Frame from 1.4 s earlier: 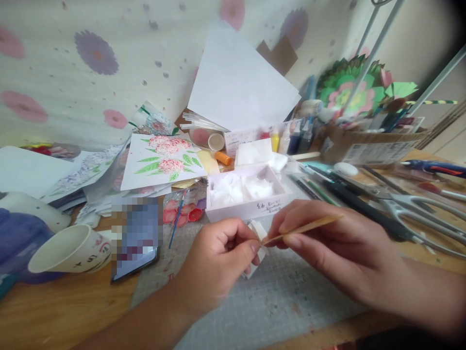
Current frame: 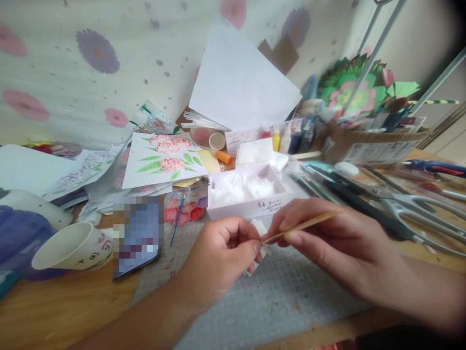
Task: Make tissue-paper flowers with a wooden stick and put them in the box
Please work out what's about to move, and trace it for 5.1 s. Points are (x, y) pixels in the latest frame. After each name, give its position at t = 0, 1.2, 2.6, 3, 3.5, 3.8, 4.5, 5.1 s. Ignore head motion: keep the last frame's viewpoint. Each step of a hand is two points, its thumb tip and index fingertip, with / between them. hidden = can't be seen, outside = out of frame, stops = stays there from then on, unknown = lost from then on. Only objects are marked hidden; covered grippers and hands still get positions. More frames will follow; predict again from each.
wooden stick tool: (301, 227) (301, 228) (300, 230) (302, 228) (315, 221) (317, 226) (304, 224) (305, 229)
thin white tissue sheet: (258, 255) (259, 254) (260, 254) (261, 252) (263, 242) (266, 257) (263, 262) (262, 267)
left hand: (262, 247)/(258, 250) (263, 247)/(259, 250) (261, 250)/(258, 254) (265, 249)/(260, 250) (267, 243)/(265, 235) (263, 245)/(263, 252) (261, 245)/(262, 254) (263, 247)/(261, 258)
right hand: (289, 237)/(279, 241) (291, 240)/(283, 245) (288, 241)/(280, 246) (290, 237)/(283, 240) (304, 232)/(299, 232) (304, 236)/(303, 238) (291, 234)/(287, 235) (296, 239)/(295, 241)

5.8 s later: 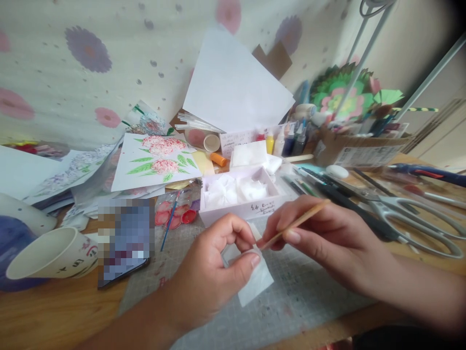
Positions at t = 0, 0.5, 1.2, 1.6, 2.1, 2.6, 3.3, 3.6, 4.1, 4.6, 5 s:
wooden stick tool: (292, 227) (291, 223) (289, 224) (289, 222) (298, 221) (294, 250) (296, 210) (291, 218) (295, 197) (304, 171) hidden
thin white tissue sheet: (254, 272) (255, 274) (255, 275) (256, 274) (261, 260) (255, 259) (249, 252) (253, 247) (253, 230) (244, 193) (237, 188)
left hand: (252, 254)/(251, 248) (253, 257)/(253, 251) (254, 258)/(254, 251) (255, 256)/(254, 250) (254, 253)/(253, 265) (255, 249)/(251, 257) (243, 244)/(241, 252) (246, 243)/(245, 255) (239, 235)/(236, 246) (216, 211)/(215, 219) (203, 203)/(208, 205)
right hand: (284, 236)/(278, 236) (281, 232)/(278, 234) (278, 232)/(278, 238) (279, 231)/(278, 238) (287, 231)/(283, 236) (278, 253)/(270, 257) (288, 216)/(285, 223) (280, 224)/(277, 231) (288, 199)/(289, 210) (294, 169)/(292, 179) (262, 167)/(267, 173)

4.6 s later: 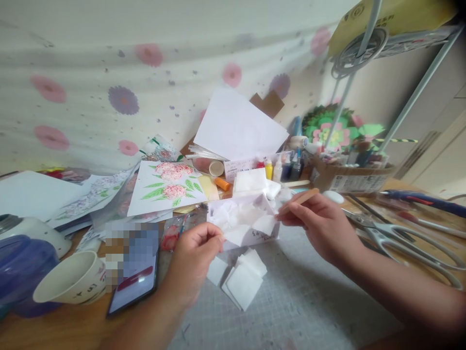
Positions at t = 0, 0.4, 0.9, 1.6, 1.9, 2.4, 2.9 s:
wooden stick tool: (297, 203) hidden hidden (242, 214) (259, 221) (303, 239) (332, 252)
thin white tissue sheet: (248, 221) (241, 214) (243, 213) (236, 216) (230, 215) (243, 218) (243, 218)
left hand: (223, 237)/(222, 245) (211, 228)/(215, 231) (211, 224)/(218, 220) (213, 224)/(221, 223) (206, 220)/(214, 217) (195, 215)/(198, 216) (141, 308)/(145, 286)
right hand: (289, 202)/(289, 208) (263, 196)/(268, 201) (263, 198)/(266, 198) (237, 215)/(237, 217) (232, 204)/(234, 207) (303, 239)/(295, 243) (333, 257)/(320, 259)

